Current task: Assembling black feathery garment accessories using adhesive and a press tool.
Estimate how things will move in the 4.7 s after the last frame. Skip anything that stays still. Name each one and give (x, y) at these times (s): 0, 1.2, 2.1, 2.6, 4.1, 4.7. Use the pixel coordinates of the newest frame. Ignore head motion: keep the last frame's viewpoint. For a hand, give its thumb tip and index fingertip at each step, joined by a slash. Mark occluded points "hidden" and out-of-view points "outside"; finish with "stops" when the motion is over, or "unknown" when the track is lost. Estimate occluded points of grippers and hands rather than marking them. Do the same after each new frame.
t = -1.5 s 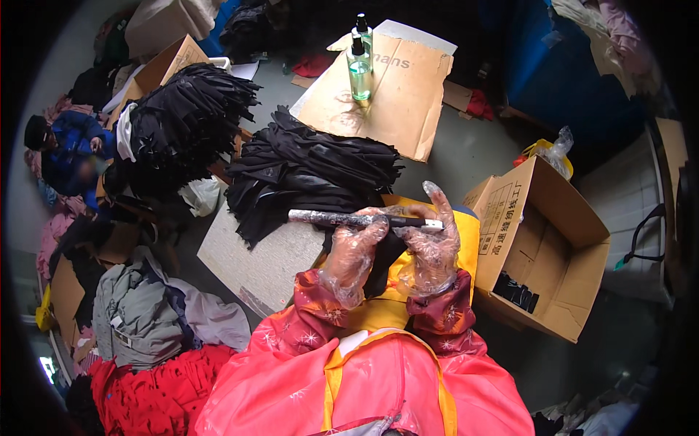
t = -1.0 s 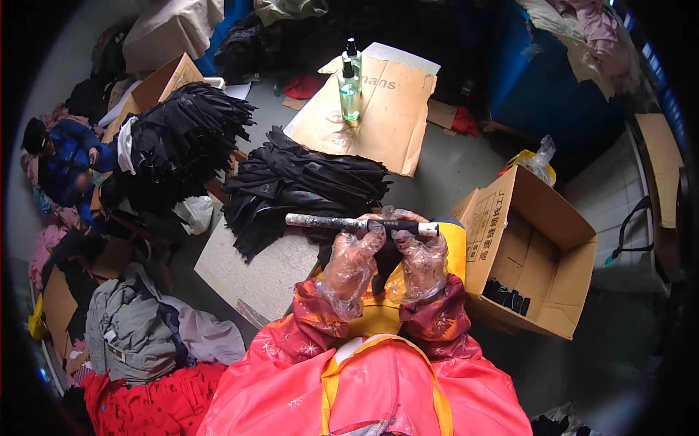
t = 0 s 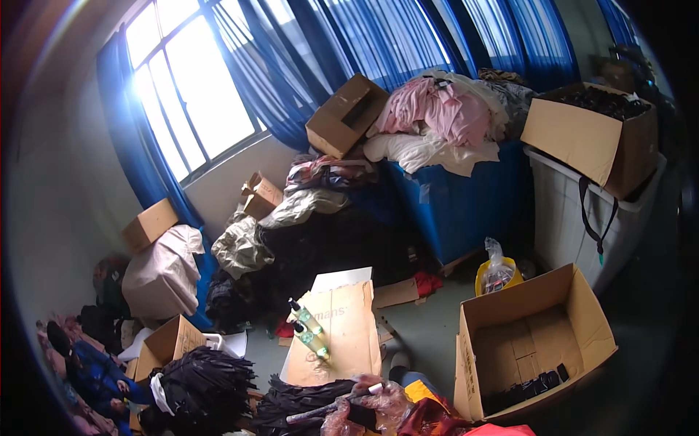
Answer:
white worn rod tool: (334, 407) (339, 407) (311, 423) (319, 421) (325, 428) (325, 421)
black fabric strip: (360, 403) (364, 398) (332, 414) (340, 415) (344, 421) (345, 418)
left hand: (320, 324)/(336, 312) (357, 404)/(354, 393) (328, 421)/(323, 411) (328, 419)/(332, 409) (344, 430)/(339, 422) (337, 423)/(336, 412)
right hand: (362, 399)/(359, 379) (374, 386)/(367, 386) (334, 414)/(334, 405) (345, 409)/(344, 401) (349, 415)/(350, 406) (349, 413)/(351, 403)

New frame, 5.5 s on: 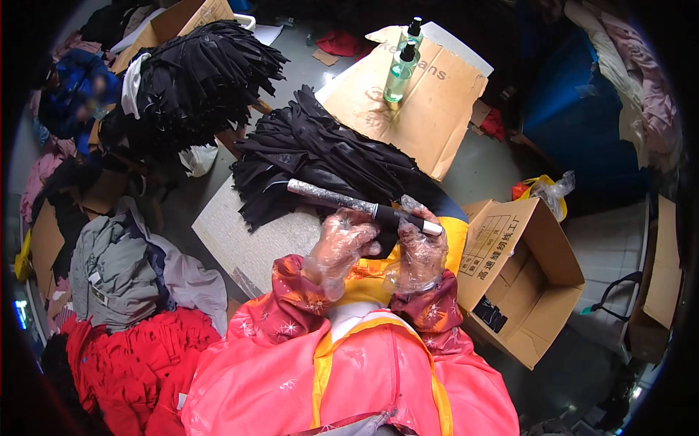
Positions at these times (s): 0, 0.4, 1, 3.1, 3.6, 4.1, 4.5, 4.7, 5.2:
white worn rod tool: (366, 207) (359, 209) (358, 213) (356, 214) stops
right hand: (399, 226)/(411, 209) (391, 234)/(402, 213) (394, 226)/(399, 206) (404, 221)/(408, 202) (405, 221)/(399, 205) (408, 221)/(396, 208) (401, 223)/(408, 202) (404, 221)/(408, 203) (400, 220)/(394, 206)

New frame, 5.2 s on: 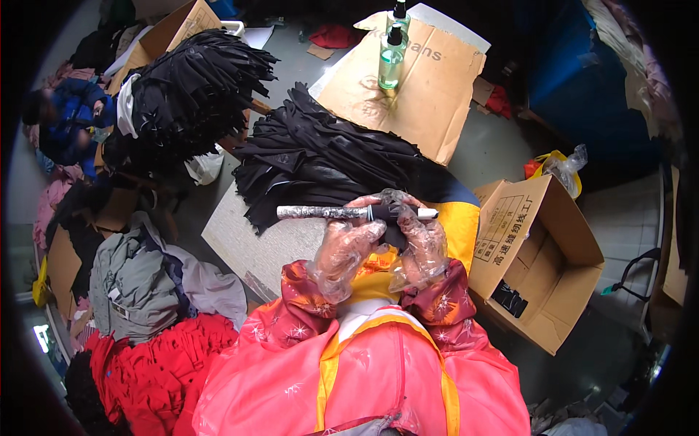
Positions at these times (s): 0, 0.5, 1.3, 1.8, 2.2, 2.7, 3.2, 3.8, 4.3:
white worn rod tool: (357, 213) (348, 214) (364, 222) (383, 230) (393, 229) (403, 235) (429, 224) (344, 235) (359, 199)
black fabric strip: (390, 215) (385, 206) (380, 207) (403, 208) (411, 204) (423, 207) (443, 209) (510, 206) (383, 219)
left hand: (379, 228)/(379, 201) (369, 225)/(366, 198) (349, 217)/(356, 203) (389, 226)/(397, 221) (400, 221)/(405, 210) (410, 227)/(410, 220) (413, 239)/(418, 215) (359, 240)/(353, 211) (374, 213)/(369, 209)
right hand: (403, 212)/(397, 196) (407, 220)/(380, 212) (387, 200)/(380, 195) (467, 200)/(417, 176) (463, 217)/(407, 193) (424, 231)/(410, 219) (466, 206)/(448, 199) (508, 200)/(502, 193) (374, 234)/(378, 221)

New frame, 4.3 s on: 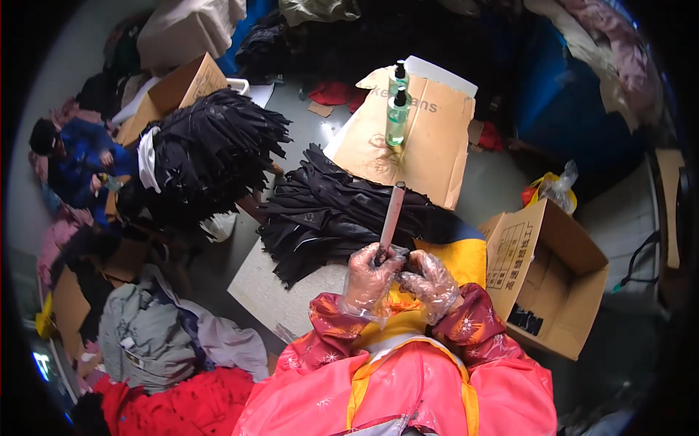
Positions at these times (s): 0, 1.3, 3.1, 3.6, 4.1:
white worn rod tool: (383, 249) (322, 153) stops
black fabric strip: (406, 264) (381, 146) hidden hidden (426, 158)
left hand: (398, 260)/(393, 256) (331, 146)/(332, 145) (332, 147)/(332, 146) (333, 148)/(329, 140) (338, 143)/(337, 143)
right hand: (400, 278)/(402, 267) (384, 145)/(380, 140) (386, 139)/(385, 135) (429, 168)/(430, 162) (427, 152)/(429, 145)

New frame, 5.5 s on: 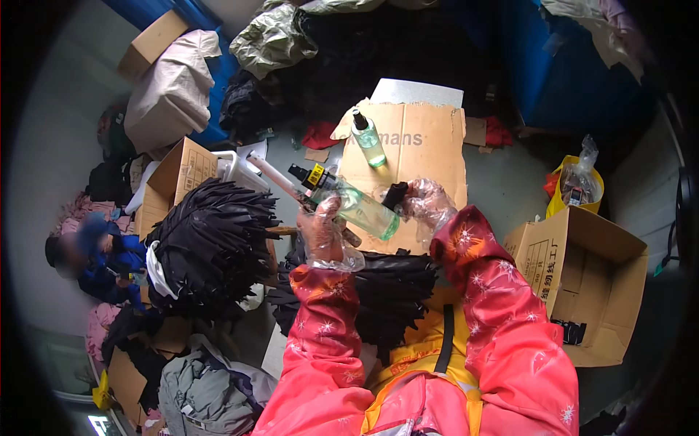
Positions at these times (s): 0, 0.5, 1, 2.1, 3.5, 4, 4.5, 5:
white worn rod tool: (306, 202) (294, 255) (296, 278) (272, 254) (297, 230) (314, 221) (347, 201) (333, 201)
black fabric strip: (395, 195) (404, 224) (414, 248) (361, 196) (415, 240) (410, 234) (429, 200) (419, 177)
green spray bottle: (354, 206) (351, 238) (363, 259) (314, 234) (355, 231) (375, 212) (374, 200) (378, 198)
left hand: (331, 197)/(322, 191) (338, 233)/(309, 227) (354, 260)/(319, 250) (300, 238)/(280, 233) (340, 226)/(315, 214) (356, 209)/(336, 201) (383, 201)/(355, 181) (358, 198)/(340, 181)
right hand: (398, 206)/(394, 190) (393, 235)/(386, 231) (398, 258)/(397, 253) (376, 190)/(368, 185) (414, 245)/(411, 248) (402, 241)/(395, 240) (422, 208)/(430, 195) (414, 187)/(422, 173)

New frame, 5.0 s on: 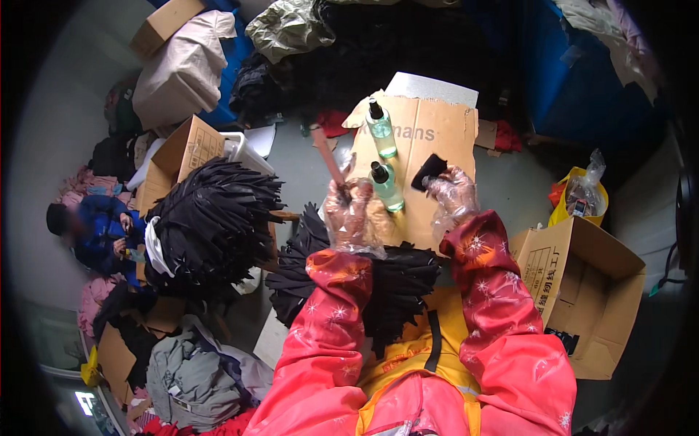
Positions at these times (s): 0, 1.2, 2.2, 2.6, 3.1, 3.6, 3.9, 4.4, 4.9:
white worn rod tool: (342, 187) (281, 339) (307, 335) (337, 335) (410, 360) (405, 333) (406, 344) (406, 350) (390, 358)
black fabric strip: (429, 171) (439, 213) (434, 218) stops
black fabric strip: hidden hidden (322, 279) (382, 355) (433, 355) (436, 358) (431, 365) (428, 368) (427, 377)
left hand: (368, 186)/(350, 168) (292, 328)/(287, 321) (314, 330)/(318, 324) (357, 337)/(348, 335) (434, 370)/(425, 366) (428, 345)/(429, 334) (427, 349)/(417, 343) (430, 357)/(421, 347) (415, 369)/(409, 358)
right hand: (423, 181)/(432, 168) (444, 200)/(436, 187) (332, 277)/(328, 273) (401, 364)/(400, 346) (443, 349)/(436, 340) (442, 354)/(438, 345) (437, 354)/(434, 340) (432, 352)/(435, 343) (428, 362)/(430, 353)

